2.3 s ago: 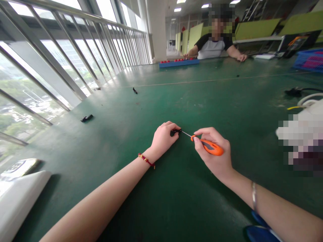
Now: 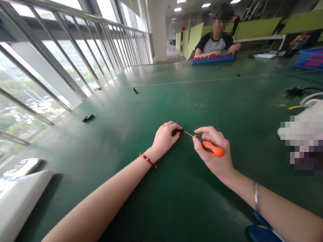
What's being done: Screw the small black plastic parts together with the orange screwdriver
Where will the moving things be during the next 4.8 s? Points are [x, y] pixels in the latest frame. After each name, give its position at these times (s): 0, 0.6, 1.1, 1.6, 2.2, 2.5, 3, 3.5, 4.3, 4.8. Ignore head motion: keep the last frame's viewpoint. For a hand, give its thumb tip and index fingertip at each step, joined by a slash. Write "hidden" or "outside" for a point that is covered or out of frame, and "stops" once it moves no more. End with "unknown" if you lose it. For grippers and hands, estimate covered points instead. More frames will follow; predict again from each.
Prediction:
orange screwdriver: [206, 145] [206, 144] [205, 142] [204, 137] [207, 137] [205, 142] [203, 136] [203, 134] [204, 145] [205, 145]
right hand: [194, 139]/[196, 135] [195, 139]/[196, 135] [194, 139]/[196, 133] [196, 138]/[200, 129] [197, 138]/[206, 123] [195, 139]/[196, 134] [197, 139]/[199, 130] [197, 139]/[199, 129] [192, 142]/[193, 141] [194, 141]/[194, 138]

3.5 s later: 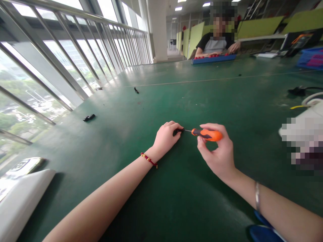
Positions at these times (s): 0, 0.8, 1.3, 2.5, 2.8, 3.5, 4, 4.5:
orange screwdriver: [204, 134] [205, 145] [206, 145] [205, 146] [205, 147] [209, 160] [210, 161] [205, 159]
right hand: [198, 139]/[200, 129] [193, 141]/[194, 140] [195, 141]/[195, 138] [194, 143]/[194, 146] [194, 143]/[194, 145] [193, 152]/[194, 156] [194, 153]/[197, 160] [192, 153]/[194, 159]

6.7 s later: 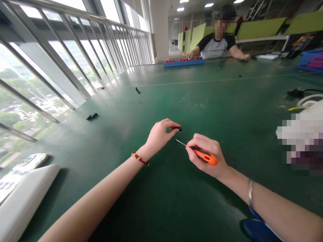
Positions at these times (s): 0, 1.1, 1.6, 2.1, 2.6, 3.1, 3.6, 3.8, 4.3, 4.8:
orange screwdriver: [200, 153] [200, 154] [200, 152] [200, 152] [199, 152] [200, 150] [193, 146] [193, 146] [192, 146] [204, 146]
thin black plastic piece: hidden hidden [171, 139] [173, 142] [173, 142] [174, 142] [181, 142] [180, 143] [178, 143] hidden
left hand: [178, 130]/[181, 129] [177, 126]/[179, 125] [170, 139]/[172, 138] [178, 131]/[178, 128] [173, 131]/[173, 132] [173, 142]/[174, 143] [178, 149]/[182, 147] [178, 146]/[182, 142] [177, 145]/[179, 143] [176, 134]/[177, 134]
right hand: [189, 149]/[190, 154] [188, 149]/[190, 154] [189, 148]/[191, 154] [189, 148]/[190, 153] [188, 148]/[189, 152] [189, 145]/[191, 151] [184, 146]/[181, 143] [184, 146]/[182, 145] [184, 147]/[182, 146] [193, 141]/[192, 144]

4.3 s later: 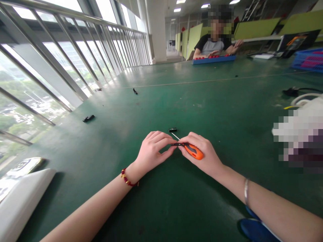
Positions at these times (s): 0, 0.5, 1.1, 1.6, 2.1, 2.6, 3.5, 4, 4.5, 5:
orange screwdriver: [189, 147] [200, 147] [197, 148] [196, 148] [195, 150] [194, 150] [192, 146] [195, 142] [202, 142] [202, 141]
black plastic part: [173, 130] [174, 131] [90, 136] [88, 141] [89, 142] [89, 142] [158, 134] [171, 131] stops
left hand: [174, 146]/[176, 145] [174, 135]/[175, 135] [93, 139]/[90, 139] [86, 142]/[84, 142] [86, 144]/[85, 142] [86, 144]/[86, 141] [159, 136]/[161, 135] [173, 132]/[178, 131] stops
right hand: [182, 148]/[179, 147] [190, 142]/[188, 145] [188, 144]/[186, 148] [186, 145]/[184, 148] [185, 146]/[183, 150] [184, 148]/[183, 151] [184, 146]/[182, 145] [189, 142]/[185, 137] [193, 138]/[192, 140] [191, 138]/[191, 139]

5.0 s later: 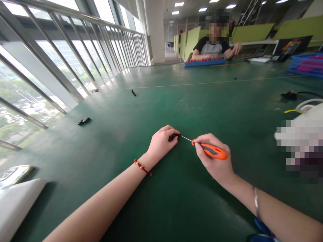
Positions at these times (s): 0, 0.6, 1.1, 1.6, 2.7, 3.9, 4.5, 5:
orange screwdriver: [207, 149] [207, 151] [207, 151] [207, 151] [206, 152] [205, 142] [207, 152] [206, 153]
right hand: [196, 145]/[195, 147] [194, 146]/[197, 139] [195, 146]/[196, 146] [196, 146]/[197, 145] [195, 147]/[201, 133] [197, 145]/[201, 135] [195, 147]/[197, 141] [194, 148]/[194, 145]

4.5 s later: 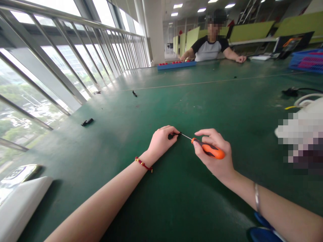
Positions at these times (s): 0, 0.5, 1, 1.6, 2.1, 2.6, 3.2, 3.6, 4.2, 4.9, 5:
orange screwdriver: [206, 148] [205, 149] [204, 147] [204, 140] [206, 142] [204, 148] stops
right hand: [194, 143]/[196, 137] [193, 144]/[193, 142] [194, 143]/[194, 140] [197, 143]/[203, 129] [196, 143]/[203, 127] [195, 144]/[201, 128] [194, 143]/[196, 138] [193, 144]/[197, 132] [194, 143]/[194, 142] [194, 143]/[200, 128] [193, 143]/[194, 141]

